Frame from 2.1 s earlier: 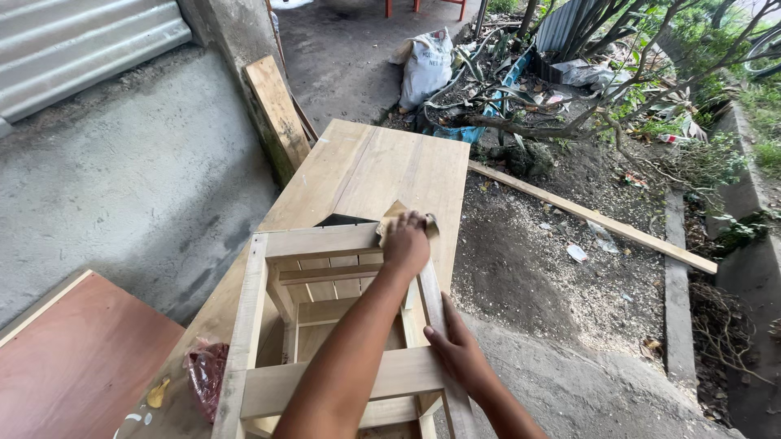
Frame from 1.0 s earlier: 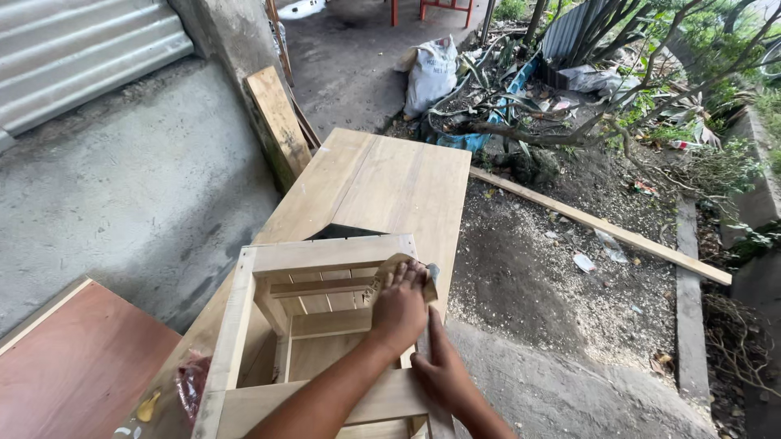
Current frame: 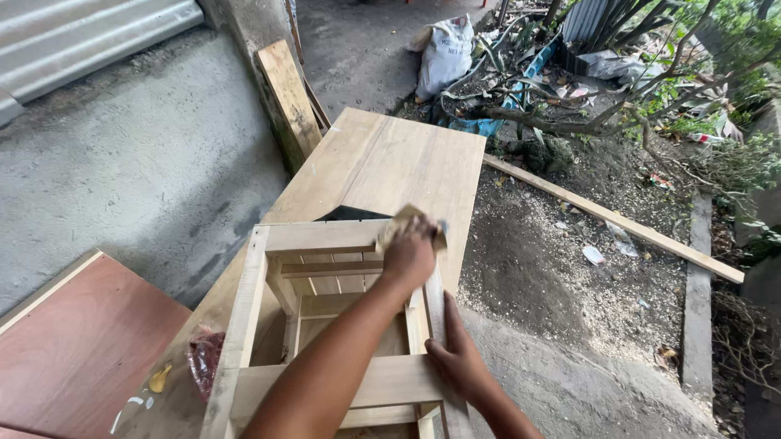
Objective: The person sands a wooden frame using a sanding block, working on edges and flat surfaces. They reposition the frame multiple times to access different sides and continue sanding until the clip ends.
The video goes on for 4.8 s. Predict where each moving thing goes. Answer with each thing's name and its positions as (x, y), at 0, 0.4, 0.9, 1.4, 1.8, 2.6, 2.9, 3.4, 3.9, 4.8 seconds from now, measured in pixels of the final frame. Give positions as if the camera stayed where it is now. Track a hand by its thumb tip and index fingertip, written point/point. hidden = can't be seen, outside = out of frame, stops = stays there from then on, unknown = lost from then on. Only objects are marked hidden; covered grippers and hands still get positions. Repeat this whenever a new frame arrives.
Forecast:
folded sandpaper sheet: (411, 229) (420, 260) (430, 272) (432, 276) (433, 305) (418, 262) (415, 294) (418, 298) (427, 301) (421, 306)
left hand: (428, 239)/(429, 226) (444, 272)/(444, 251) (450, 287)/(452, 268) (448, 290)/(446, 281) (454, 332)/(459, 314) (440, 276)/(440, 254) (441, 308)/(432, 288) (436, 318)/(432, 301) (444, 323)/(441, 298) (449, 323)/(442, 295)
right hand: (429, 343)/(451, 294) (428, 340)/(449, 292) (431, 329)/(451, 293) (454, 342)/(457, 317) (455, 352)/(460, 331) (447, 350)/(445, 330) (444, 346)/(446, 327) (448, 345)/(449, 326) (452, 343)/(446, 328) (459, 345)/(445, 330)

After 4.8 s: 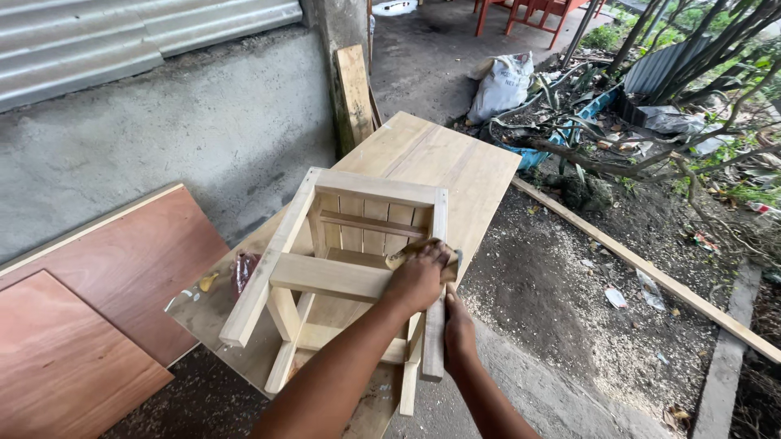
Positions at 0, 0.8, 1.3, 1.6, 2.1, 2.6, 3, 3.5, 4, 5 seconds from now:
folded sandpaper sheet: (426, 257) (421, 297) (423, 297) (421, 337) (415, 326) (417, 323) (427, 330) (428, 355) (427, 340) (421, 385)
left hand: (445, 273)/(445, 254) (447, 318)/(439, 300) (447, 319)/(441, 301) (440, 352)/(445, 322) (439, 338)/(440, 307) (434, 345)/(435, 322) (445, 353)/(445, 329) (432, 367)/(445, 344) (426, 360)/(429, 374) (409, 346)/(426, 341)
right hand: (452, 303)/(443, 290) (470, 292)/(437, 292) (469, 291)/(435, 291) (471, 290)/(437, 281) (474, 288)/(437, 277) (486, 323)/(443, 305) (496, 338)/(436, 314) (495, 352)/(434, 331) (471, 356)/(451, 343) (436, 363)/(434, 331)

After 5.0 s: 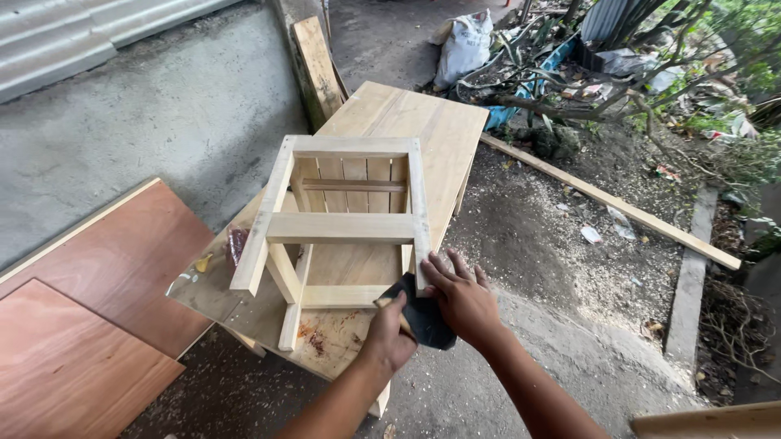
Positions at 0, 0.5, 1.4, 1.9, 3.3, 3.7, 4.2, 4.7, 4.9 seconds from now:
folded sandpaper sheet: (419, 313) (416, 301) (408, 273) (407, 269) (361, 225) (400, 228) (390, 222) (397, 215) (416, 256)
left hand: (403, 281)/(418, 277) (406, 283)/(421, 283) (406, 265)/(427, 261) (405, 257)/(427, 254) (377, 232)/(378, 235) (408, 231)/(409, 226) (399, 229)/(404, 223) (424, 228)/(422, 216) (432, 260)/(434, 237)
right hand: (429, 289)/(423, 263) (429, 289)/(424, 264) (433, 289)/(427, 262) (433, 290)/(429, 264) (426, 274)/(437, 222) (409, 274)/(446, 225) (415, 277)/(458, 223) (452, 237)/(436, 227) (467, 238)/(435, 229)

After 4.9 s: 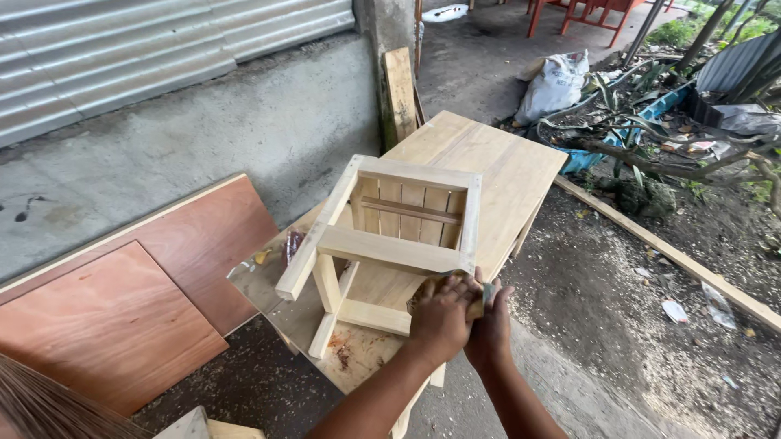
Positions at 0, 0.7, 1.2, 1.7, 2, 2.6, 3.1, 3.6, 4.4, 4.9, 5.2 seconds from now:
light wooden stool frame: (394, 248) (390, 248) (392, 250) (391, 250) (393, 249) (400, 251) (398, 252) (404, 255) stops
folded sandpaper sheet: (453, 293) (464, 253) (459, 250) (457, 248) (455, 313) (465, 287) (276, 248) (313, 255) (323, 249) (322, 251) (322, 277)
left hand: (468, 301)/(475, 278) (479, 272)/(474, 268) (492, 259)/(478, 253) (488, 261)/(472, 258) (482, 330)/(481, 311) (485, 310)/(486, 289) (296, 256)/(296, 239) (328, 260)/(328, 246) (333, 260)/(328, 261) (327, 265)/(321, 266) (328, 281)/(328, 263)
right hand: (511, 287)/(480, 269) (514, 297)/(488, 282) (520, 309)/(490, 301) (533, 302)/(501, 295) (541, 273)/(509, 265) (542, 267)/(513, 260) (418, 285)/(439, 242) (348, 290)/(353, 232) (354, 286)/(359, 231) stops

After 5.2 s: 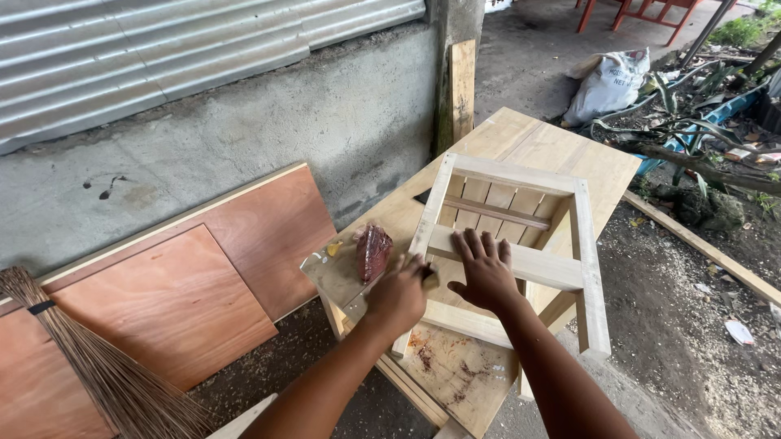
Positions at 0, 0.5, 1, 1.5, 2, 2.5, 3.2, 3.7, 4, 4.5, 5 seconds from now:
folded sandpaper sheet: (415, 274) (410, 268) (413, 265) (408, 278) (404, 295) (403, 296) (421, 266) (416, 272) (413, 248) (423, 228) (429, 235)
left hand: (423, 279)/(421, 260) (419, 296)/(415, 269) (417, 294)/(414, 266) (418, 307)/(404, 299) (420, 307)/(414, 283) (417, 319)/(412, 316) (424, 280)/(422, 268) (417, 283)/(407, 297) (418, 258)/(409, 276) (428, 236)/(416, 246) (431, 241)/(424, 255)

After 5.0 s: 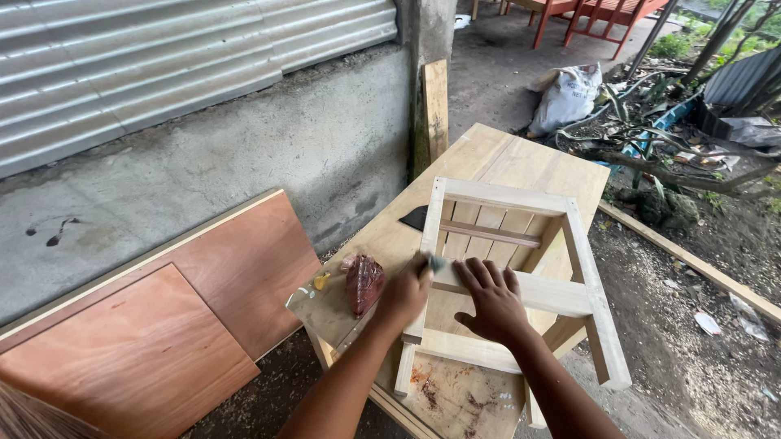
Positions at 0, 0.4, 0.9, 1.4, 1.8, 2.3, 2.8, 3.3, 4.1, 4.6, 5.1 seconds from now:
light wooden stool frame: (504, 285) (505, 287) (505, 288) (505, 285) (506, 287) (505, 288) (507, 289) (501, 287) (498, 283) (492, 272) (496, 282)
folded sandpaper sheet: (426, 265) (412, 300) (422, 281) (426, 230) (419, 291) (422, 283) (425, 259) (429, 228) (433, 232) (433, 216) (429, 226)
left hand: (430, 272)/(422, 286) (416, 310)/(415, 312) (422, 294)/(427, 293) (435, 234)/(431, 253) (419, 303)/(418, 279) (427, 297)/(424, 276) (436, 270)/(430, 250) (439, 241)/(437, 226) (437, 240)/(433, 229) (442, 227)/(440, 209) (440, 241)/(442, 221)
right hand: (456, 317)/(457, 261) (456, 319)/(458, 260) (457, 319)/(461, 261) (452, 321)/(457, 261) (440, 291)/(460, 265) (454, 267)/(461, 273) (452, 262)/(462, 277) (460, 258)/(471, 278) (443, 247)/(447, 245) (431, 246)/(438, 243) (449, 256)/(445, 252)

